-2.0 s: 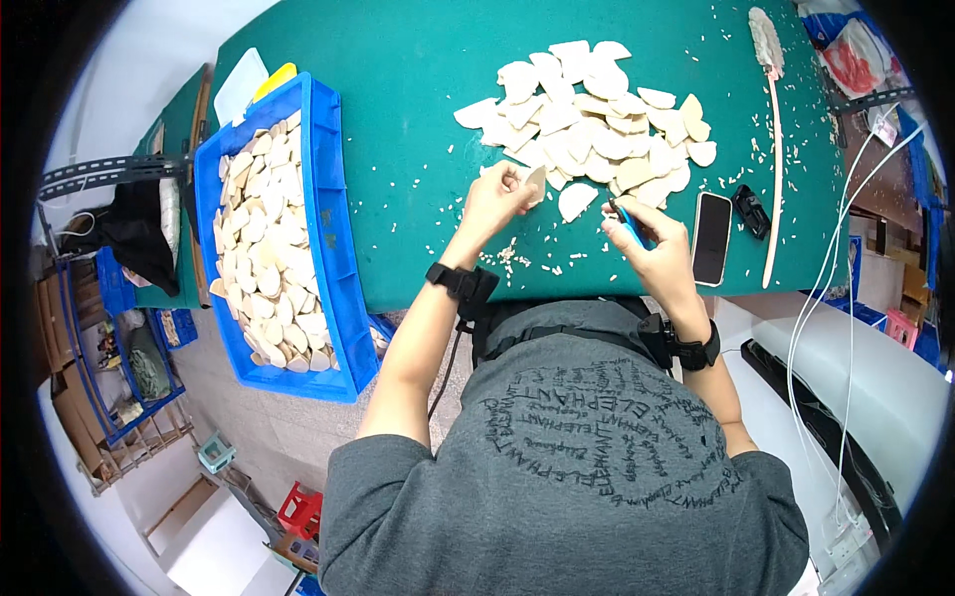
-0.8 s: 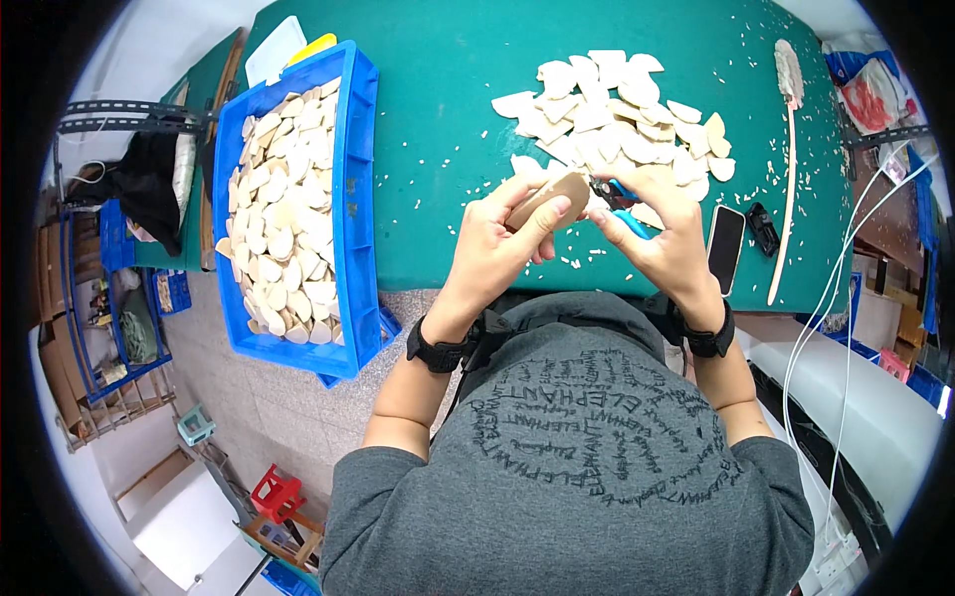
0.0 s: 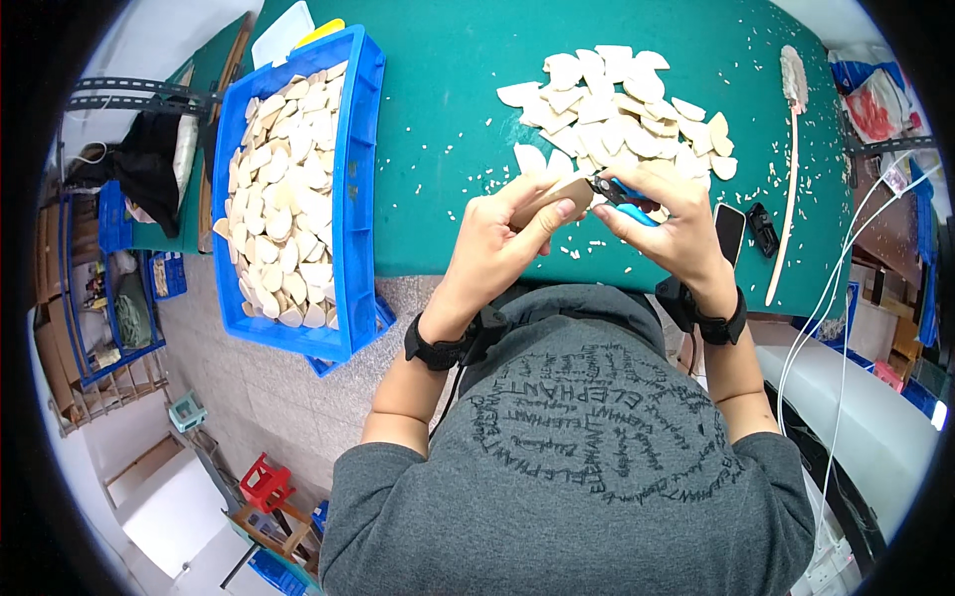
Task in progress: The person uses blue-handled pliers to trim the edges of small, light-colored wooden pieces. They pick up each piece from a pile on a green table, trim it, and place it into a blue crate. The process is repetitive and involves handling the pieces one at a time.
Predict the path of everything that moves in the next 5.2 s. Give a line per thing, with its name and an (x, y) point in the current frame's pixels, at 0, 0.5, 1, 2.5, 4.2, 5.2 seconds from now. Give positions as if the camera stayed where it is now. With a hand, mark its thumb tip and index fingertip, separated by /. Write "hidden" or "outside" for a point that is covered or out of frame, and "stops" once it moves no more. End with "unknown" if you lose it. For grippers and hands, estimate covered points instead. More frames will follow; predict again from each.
blue-handled pliers: (625, 200) (621, 205) (614, 208) (629, 198) (665, 194) (615, 199)
half-round wooden piece: (558, 201) (557, 205) (554, 203) (558, 174) hidden hidden
half-round wooden piece: (530, 159) (530, 159) (530, 159) (530, 159) (530, 159) (552, 183)
left hand: (569, 209)/(568, 186) (564, 211)/(571, 177) (562, 209)/(570, 179) (563, 164)/(564, 147) (245, 240)/(242, 245) (551, 198)/(539, 193)
right hand: (600, 213)/(607, 175) (604, 223)/(603, 184) (595, 224)/(600, 192) (610, 208)/(620, 178) (642, 195)/(648, 175) (593, 209)/(600, 181)

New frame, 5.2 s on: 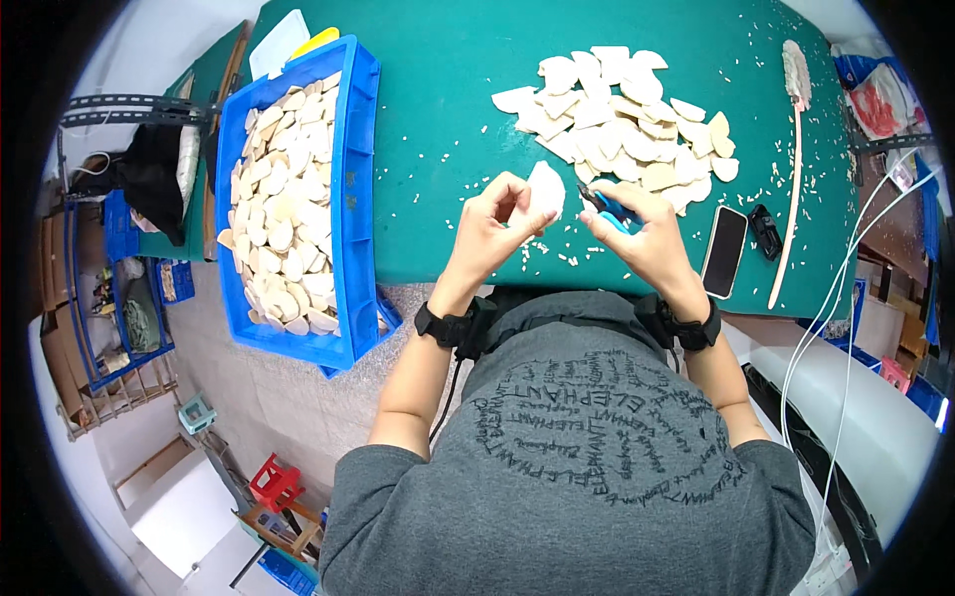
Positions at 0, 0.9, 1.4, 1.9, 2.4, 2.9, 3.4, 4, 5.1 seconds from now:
blue-handled pliers: (607, 210) (604, 214) (592, 229) (597, 236) (650, 219) (688, 228) (659, 208) (605, 205) (602, 216)
half-round wooden piece: (545, 194) (535, 222) (535, 232) (537, 236) hidden hidden hidden hidden hidden
half-round wooden piece: hidden hidden hidden hidden hidden hidden (573, 157) (535, 200) (528, 215)
left hand: (544, 209)/(532, 204) (540, 241)/(541, 191) (553, 233)/(555, 210) (554, 239)/(557, 217) (272, 260)/(291, 269) (581, 140)/(567, 121) (589, 156)/(578, 140) (548, 190)/(522, 174) (548, 212)/(544, 183)
right hand: (585, 221)/(592, 191) (577, 236)/(578, 198) (570, 248)/(573, 211) (575, 253)/(578, 222) (624, 225)/(632, 201) (668, 231)/(676, 211) (640, 215)/(652, 189) (579, 218)/(591, 180) (574, 230)/(585, 196)

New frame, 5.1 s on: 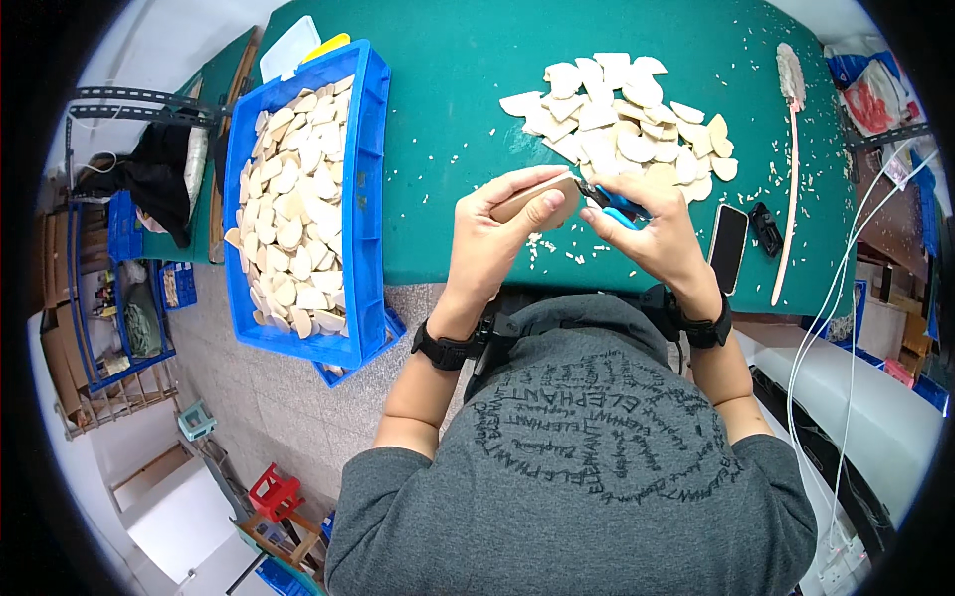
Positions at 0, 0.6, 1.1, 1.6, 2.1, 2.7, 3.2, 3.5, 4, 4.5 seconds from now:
blue-handled pliers: (610, 203) (601, 211) (666, 191) (694, 211) (687, 210) (627, 205) (614, 205) (612, 208) (614, 208) (636, 194)
half-round wooden piece: hidden hidden hidden hidden (587, 187) (573, 207) (550, 211) stops
left hand: (560, 197)/(554, 172) (566, 212)/(566, 185) (334, 210)/(360, 222) (586, 163)/(565, 139) (598, 205)/(577, 185) (578, 197)/(574, 165) (564, 207)/(568, 176) (566, 207)/(571, 175) (566, 209)/(573, 178) (558, 196)/(565, 183)
right hand: (584, 216)/(593, 185) (580, 228)/(582, 198) (645, 194)/(650, 176) (675, 206)/(685, 191) (668, 209)/(677, 192) (604, 215)/(608, 191) (590, 221)/(596, 190) (589, 224)/(597, 196) (594, 223)/(601, 191) (611, 201)/(613, 178)

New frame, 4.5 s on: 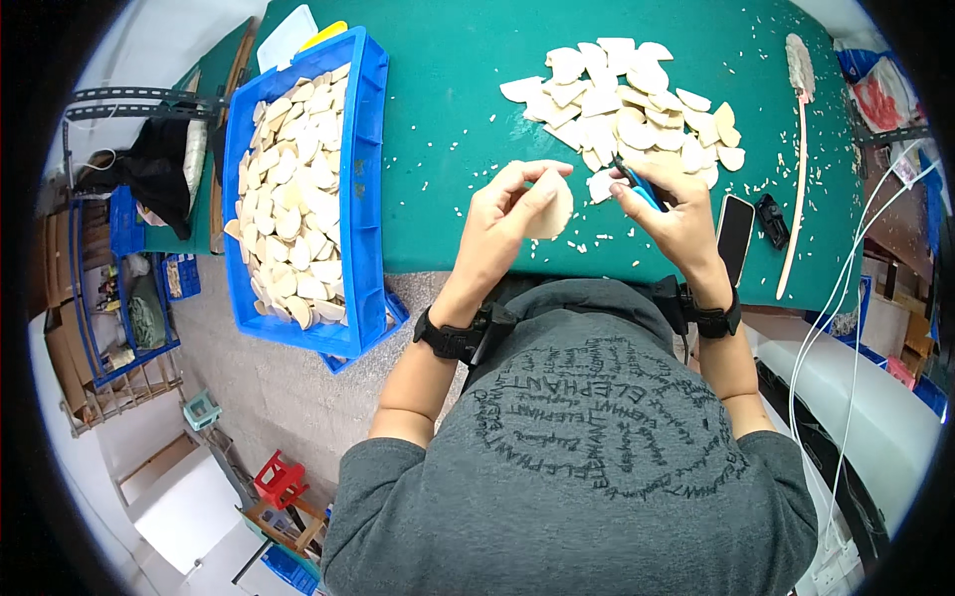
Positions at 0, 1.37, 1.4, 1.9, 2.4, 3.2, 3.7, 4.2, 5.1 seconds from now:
blue-handled pliers: (639, 185) (689, 182) (685, 179) (634, 182) (618, 189) (703, 200) (690, 198) (641, 181) (631, 180)
half-round wooden piece: hidden (633, 166) (632, 165) (569, 171) (552, 179) hidden hidden hidden hidden
half-round wooden piece: hidden hidden hidden hidden hidden hidden (614, 155) (585, 175) (541, 180)
left hand: (557, 186)/(566, 172) (658, 163)/(653, 151) (655, 164)/(652, 152) (602, 174)/(601, 149) (579, 177)/(579, 161) (432, 145)/(427, 129) (615, 149)/(617, 150) (601, 166)/(595, 160) (571, 177)/(563, 178)
right hand: (613, 192)/(616, 168) (675, 187)/(685, 161) (669, 181)/(680, 153) (612, 195)/(620, 161) (598, 198)/(609, 175) (683, 193)/(693, 178) (674, 200)/(683, 182) (619, 192)/(626, 161) (607, 187)/(620, 167)

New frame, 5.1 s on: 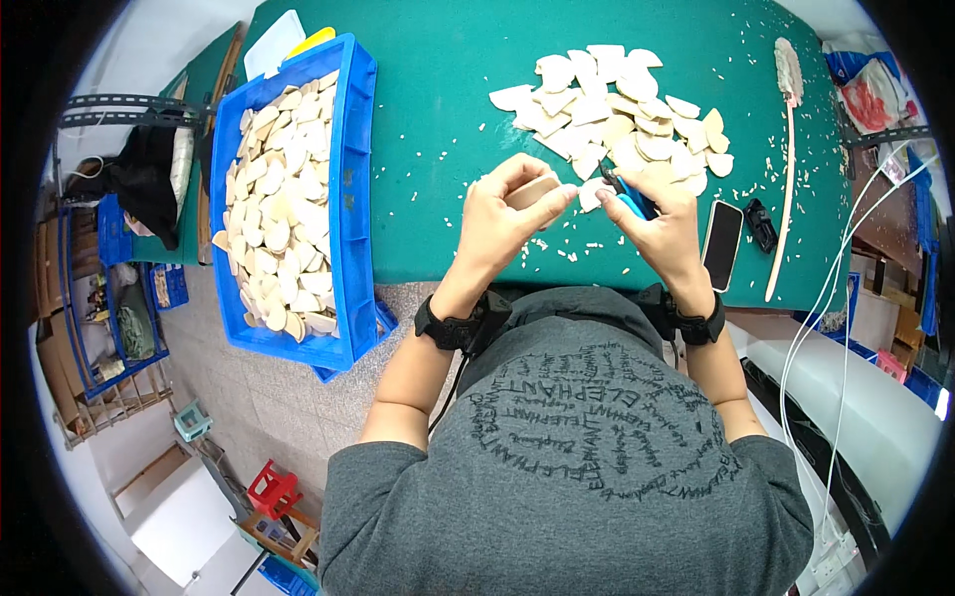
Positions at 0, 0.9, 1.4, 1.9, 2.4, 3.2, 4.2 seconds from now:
blue-handled pliers: (624, 192) (704, 211) (642, 193) (615, 197) (602, 200) (667, 202) (718, 205)
half-round wooden piece: (592, 194) (599, 193) (595, 192) (557, 199) (544, 201) (264, 256) hidden
left hand: (564, 190)/(556, 190) (594, 201)/(597, 182) (602, 182)/(605, 177) (569, 195)/(568, 180) (557, 197)/(557, 181) (255, 243)/(276, 256) (632, 115)/(626, 112)
right hand: (600, 200)/(613, 178) (685, 207)/(695, 192) (621, 202)/(630, 174) (593, 211)/(603, 180) (580, 214)/(589, 185) (647, 203)/(652, 189) (702, 202)/(707, 189)

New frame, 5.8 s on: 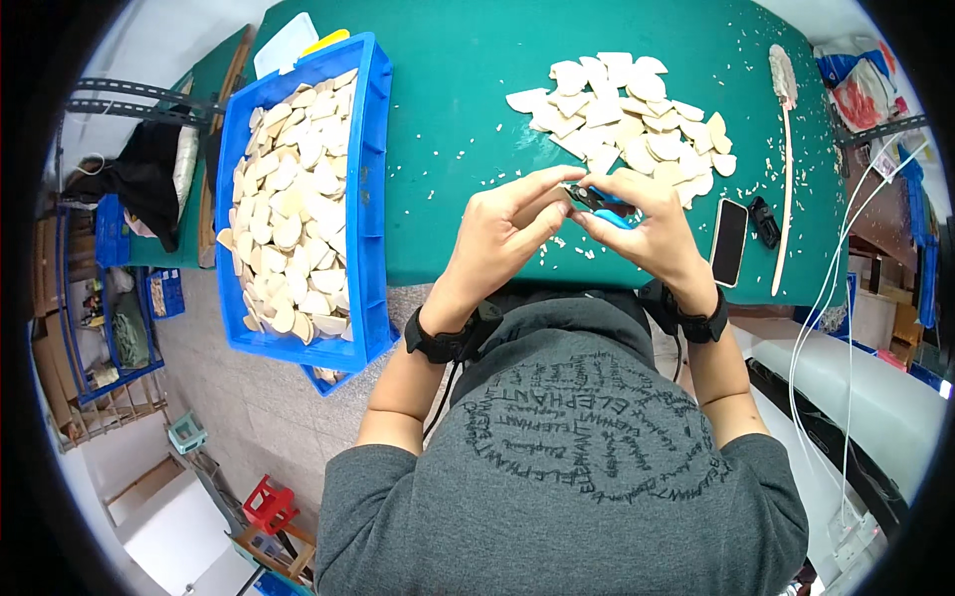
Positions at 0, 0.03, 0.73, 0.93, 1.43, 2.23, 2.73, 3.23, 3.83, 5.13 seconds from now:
blue-handled pliers: (601, 204) (600, 205) (648, 199) (674, 184) (730, 208) (725, 186) (705, 183) (701, 185) (703, 174) (722, 181)
half-round wooden piece: (546, 203) (545, 203) (595, 192) (590, 193) hidden hidden hidden hidden hidden hidden
half-round wooden piece: hidden hidden hidden hidden hidden (678, 173) (659, 175) (650, 176) (606, 185) hidden
left hand: (567, 209)/(575, 175) (566, 210)/(573, 176) (621, 197)/(625, 167) (610, 187)/(605, 178) (355, 161)/(337, 158) (698, 175)/(688, 158) (682, 182)/(672, 160) (671, 183)/(664, 163) (618, 163)/(606, 168) (692, 168)/(687, 158)
right hand: (581, 221)/(588, 186) (580, 222)/(586, 186) (631, 211)/(635, 184) (653, 193)/(658, 172) (716, 206)/(718, 192) (712, 189)/(717, 168) (690, 193)/(691, 160) (684, 194)/(686, 162) (687, 178)/(691, 158) (708, 185)/(713, 159)

